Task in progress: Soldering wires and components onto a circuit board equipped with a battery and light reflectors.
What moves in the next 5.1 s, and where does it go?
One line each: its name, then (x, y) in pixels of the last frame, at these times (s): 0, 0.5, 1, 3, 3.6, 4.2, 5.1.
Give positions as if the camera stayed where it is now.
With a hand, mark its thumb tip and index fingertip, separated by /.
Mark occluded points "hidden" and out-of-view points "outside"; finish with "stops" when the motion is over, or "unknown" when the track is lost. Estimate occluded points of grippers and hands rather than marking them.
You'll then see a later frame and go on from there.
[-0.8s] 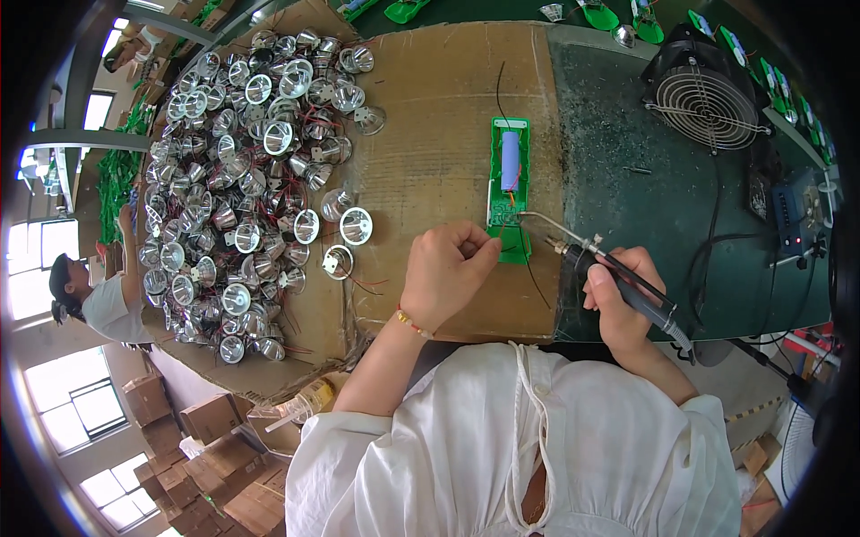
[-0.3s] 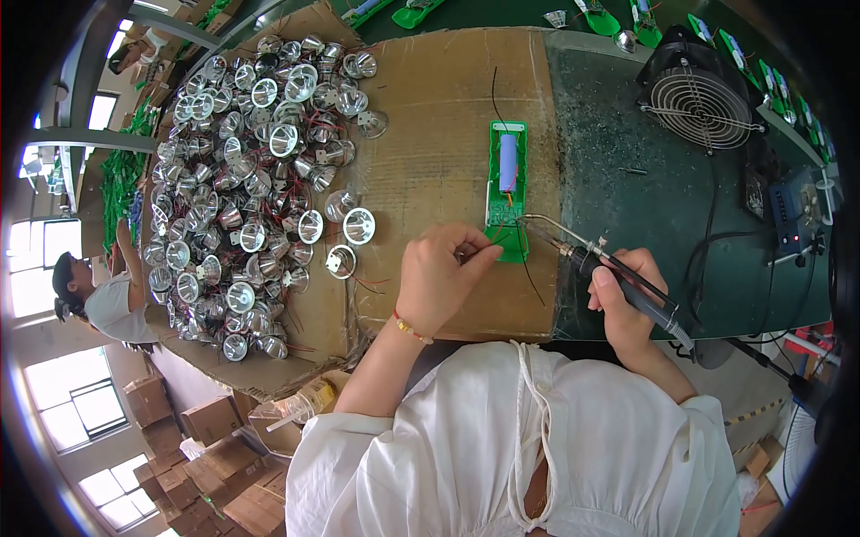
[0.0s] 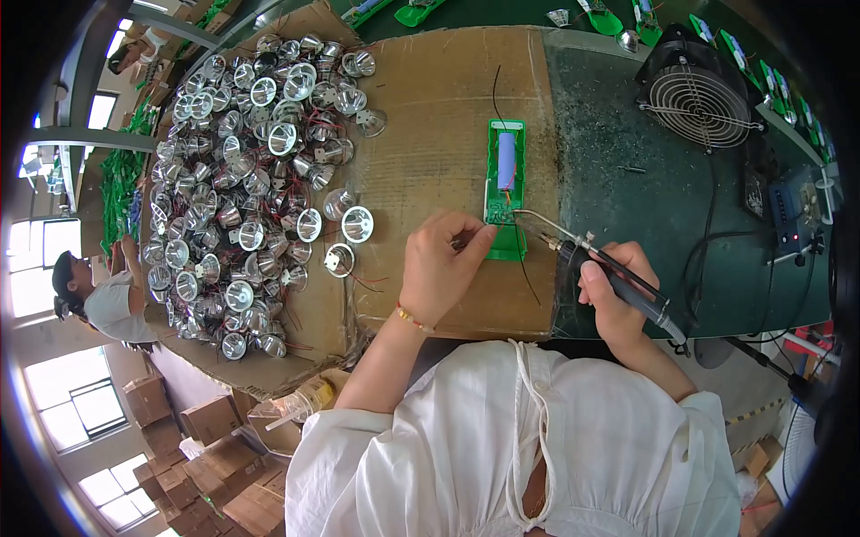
soldering iron with solder feed tube: (611, 278) (606, 264) hidden (653, 217) (623, 259) (598, 250) (609, 253)
silver reflector cup with wires: (340, 260) (340, 260) (340, 260) (349, 251) (458, 266) hidden hidden
left hand: (488, 229)/(478, 234) (489, 227)/(480, 235) (488, 228)/(478, 237) (361, 247)/(348, 232) (458, 233)/(453, 233) (480, 220)/(471, 231) (475, 216)/(469, 223)

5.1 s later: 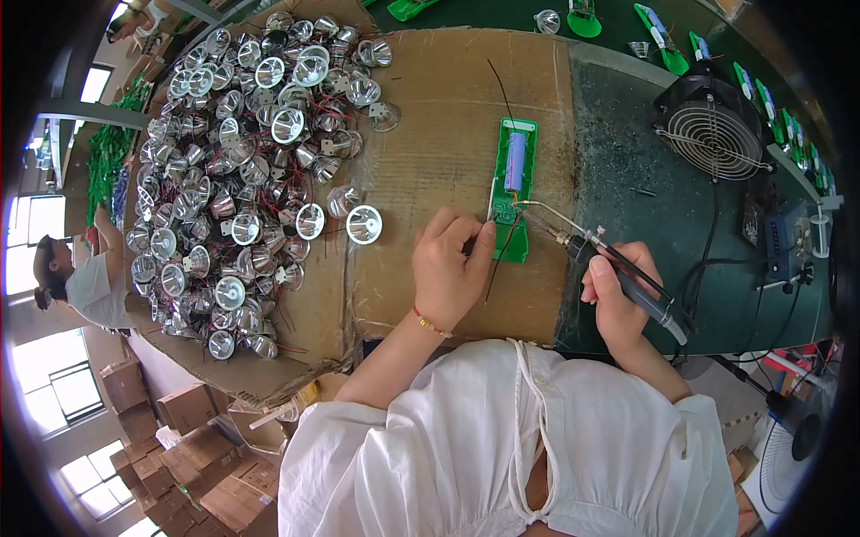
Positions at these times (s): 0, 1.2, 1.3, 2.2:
soldering iron with solder feed tube: (618, 274) (620, 279) (624, 274) (626, 254)
left hand: (486, 225)/(479, 231) (496, 237)/(488, 244) (497, 236)/(489, 243) (440, 18)/outside
right hand: (596, 258)/(603, 256) (601, 264)/(609, 263) (607, 259)/(614, 258) (606, 241)/(618, 242)

